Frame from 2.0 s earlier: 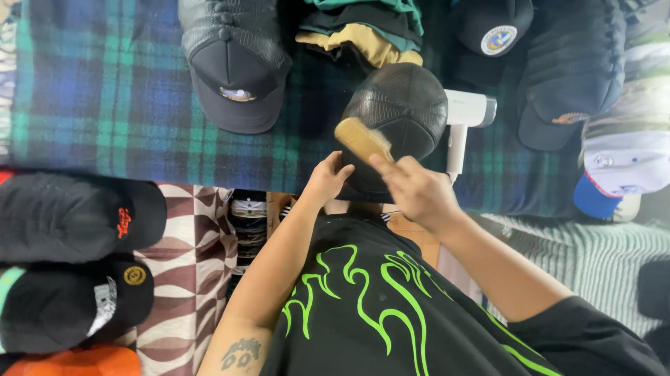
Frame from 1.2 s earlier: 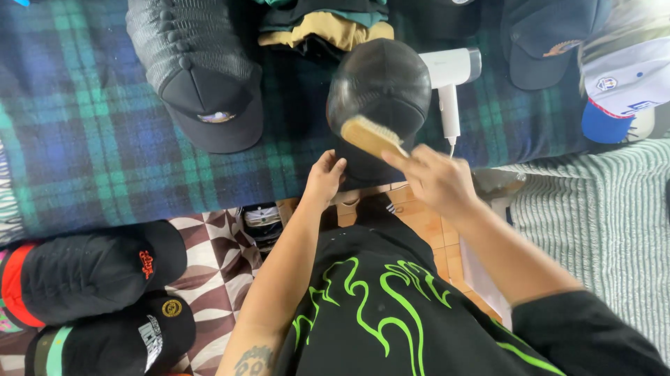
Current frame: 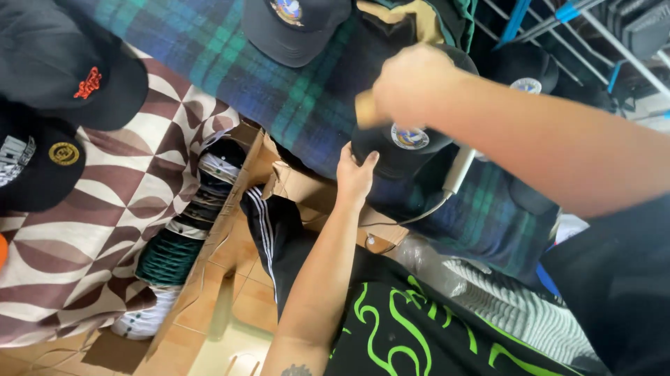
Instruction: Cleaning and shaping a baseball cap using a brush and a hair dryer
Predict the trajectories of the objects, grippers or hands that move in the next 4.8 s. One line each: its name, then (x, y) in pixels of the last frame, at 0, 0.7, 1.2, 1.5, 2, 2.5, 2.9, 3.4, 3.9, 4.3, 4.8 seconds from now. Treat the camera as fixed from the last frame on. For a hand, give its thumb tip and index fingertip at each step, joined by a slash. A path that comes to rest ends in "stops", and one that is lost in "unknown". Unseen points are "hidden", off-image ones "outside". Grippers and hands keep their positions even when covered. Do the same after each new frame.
wooden brush: (366, 108) (386, 56) (418, 136) (526, 142) (466, 176) (495, 143) (432, 164) (370, 212) (457, 155) (390, 187) (388, 150)
black mesh cap with round badge: (406, 131) (408, 125) (413, 114) (415, 113) (405, 114) (407, 111) (418, 107) (419, 113) (419, 108) (410, 121) (421, 110)
left hand: (375, 153)/(359, 141) (375, 157)/(356, 144) (372, 156)/(353, 147) (378, 154)/(353, 142) (374, 157)/(350, 138) (375, 161)/(352, 141) (385, 146)/(369, 111) (384, 144)/(369, 126) (384, 137)/(357, 126) (360, 139)/(358, 140) (363, 127)/(359, 136)
right hand: (404, 112)/(411, 112) (423, 76)/(428, 69) (438, 175)/(442, 174) (514, 170)/(525, 151) (444, 196)/(470, 181) (470, 164)/(497, 146) (412, 174)/(434, 171) (357, 233)/(376, 219) (435, 166)/(458, 160) (378, 215)/(387, 195) (387, 181)/(385, 171)

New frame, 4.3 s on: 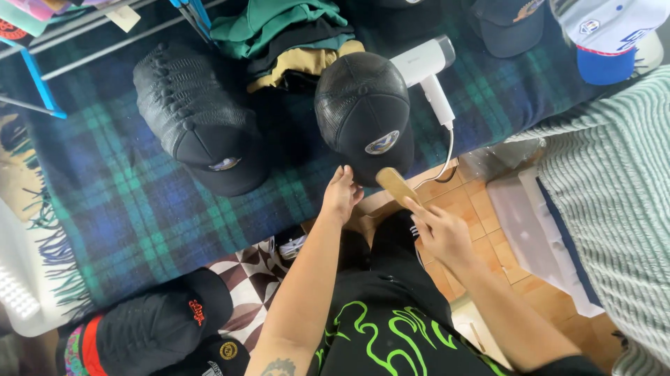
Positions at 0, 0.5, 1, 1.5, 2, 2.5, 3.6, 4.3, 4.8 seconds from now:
wooden brush: (402, 192) (374, 172) (433, 98) (370, 93) (324, 11) (313, 114) (382, 56) (406, 57) (423, 65)
black mesh cap with round badge: (364, 115) (363, 112) (361, 113) (366, 122) (367, 117) (368, 119) (394, 91) (391, 88) (388, 90)
left hand: (350, 167)/(349, 164) (343, 168)/(348, 174) (360, 169)/(356, 163) (364, 172)/(356, 164) (359, 172)/(355, 169) (361, 171)/(352, 169) (361, 52)/(346, 45) (362, 61)/(344, 46) (358, 64)/(343, 48)
right hand: (415, 217)/(406, 200) (396, 191)/(388, 188) (437, 129)/(438, 105) (401, 114)/(383, 95) outside/(374, 14) (310, 101)/(305, 108) (410, 71)/(396, 57) (428, 85)/(421, 61) (441, 95)/(439, 66)

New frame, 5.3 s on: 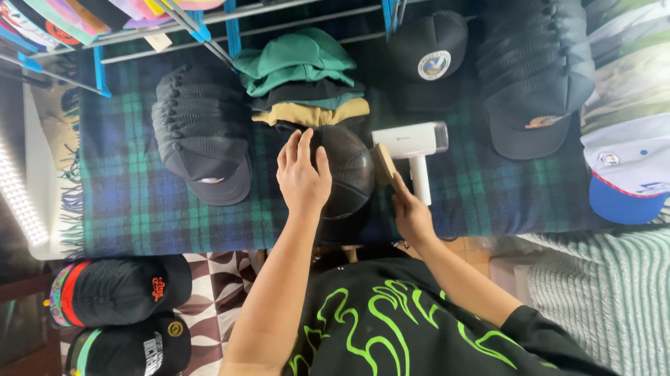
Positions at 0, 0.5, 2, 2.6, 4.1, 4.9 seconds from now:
wooden brush: (388, 169) (354, 136) (393, 224) (355, 264) (460, 180) (440, 222)
white hair dryer: (411, 142) (411, 142) (411, 142) (411, 142) (411, 142) (359, 128)
black mesh cap with round badge: (340, 180) (344, 186) (335, 186) (320, 191) (337, 178) (330, 184)
left hand: (320, 150)/(310, 132) (317, 153)/(310, 134) (328, 157)/(316, 138) (337, 167)/(314, 134) (308, 156)/(304, 138) (334, 186)/(288, 152)
right hand: (394, 199)/(393, 173) (380, 160)/(369, 142) (395, 256)/(398, 236) (366, 287)/(354, 278) (429, 192)/(436, 172) (399, 183)/(388, 134)

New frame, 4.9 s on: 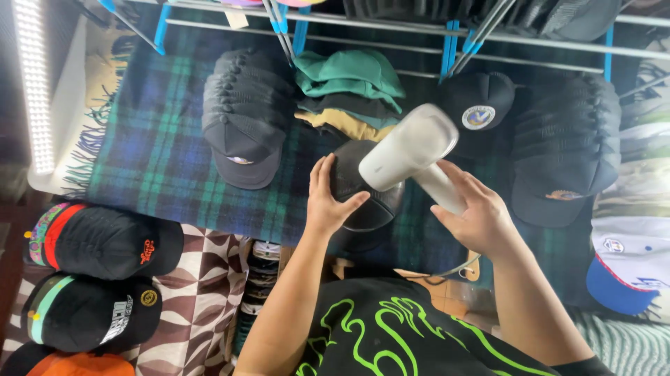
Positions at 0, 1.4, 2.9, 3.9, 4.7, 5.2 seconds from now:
white hair dryer: (410, 149) (302, 122) (308, 126) (414, 120) (445, 162) (447, 185)
black mesh cap with round badge: (364, 193) (340, 211) (340, 208) (353, 203) (358, 198) (356, 195)
left hand: (368, 196)/(332, 153) (360, 195)/(313, 176) (359, 198)/(306, 176) (357, 198)/(314, 175) stops
right hand: (435, 209)/(439, 162) (329, 135)/(305, 106) (345, 123)/(308, 107) (459, 154)/(444, 113) (467, 205)/(472, 174) (449, 231)/(467, 201)

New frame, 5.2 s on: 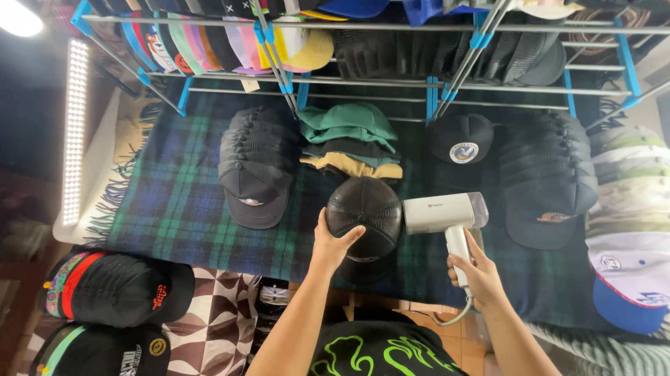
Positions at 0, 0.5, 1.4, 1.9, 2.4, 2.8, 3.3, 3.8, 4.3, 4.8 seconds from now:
white hair dryer: (445, 214) (441, 236) (432, 271) (423, 268) (374, 242) (323, 236) (287, 217) (291, 211) (299, 188) (300, 232)
black mesh cap with round badge: (363, 223) (357, 228) (329, 228) (331, 227) (290, 231) (290, 231) (311, 240) (316, 238) (312, 231) (337, 242)
left hand: (363, 227)/(323, 209) (363, 230)/(323, 210) (356, 232)/(320, 211) (354, 236)/(322, 211) (356, 292)/(337, 239) (328, 264)/(319, 231) (283, 234)/(289, 234) (289, 238)/(288, 234) (296, 214)/(296, 211) (313, 259)/(306, 253)
right hand: (452, 257)/(465, 228) (441, 273)/(460, 252) (410, 306)/(441, 298) (387, 307)/(427, 300) (373, 303)/(375, 280) (339, 299)/(325, 268) (356, 208)/(352, 190) (349, 213)/(352, 188) (352, 212)/(351, 185) (361, 210)/(354, 188)

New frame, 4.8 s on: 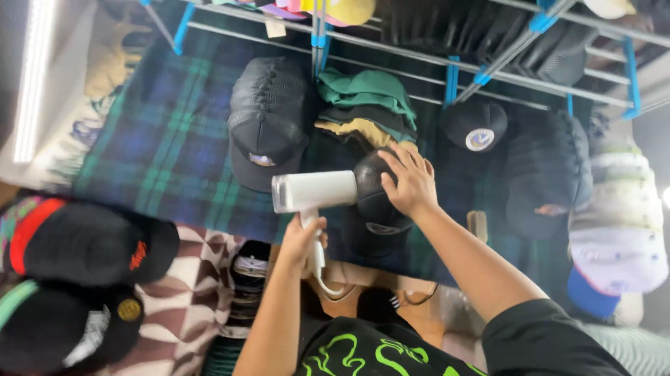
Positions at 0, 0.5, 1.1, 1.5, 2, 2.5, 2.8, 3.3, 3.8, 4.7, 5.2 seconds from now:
white hair dryer: (314, 192) (344, 255) (376, 270) (349, 254) (354, 257) (360, 261) (395, 271) (421, 252) (424, 253) (450, 248) (371, 269)
black mesh cap with round badge: (383, 198) (414, 220) (404, 222) (407, 223) (406, 222) (406, 222) (397, 221) (394, 223) (392, 222) (399, 228) (401, 223)
left hand: (326, 221)/(317, 215) (369, 273)/(359, 272) (406, 280)/(398, 282) (380, 262)/(370, 263) (387, 265)/(378, 266) (393, 269)/(395, 276) (425, 280)/(433, 286) (436, 273)/(396, 262) (434, 277)/(401, 265) (430, 266)/(441, 248) (395, 288)/(365, 277)
right hand: (384, 176)/(379, 153) (377, 187)/(363, 174) (378, 175)/(369, 161) (379, 176)/(370, 161) (380, 174)/(371, 160) stops

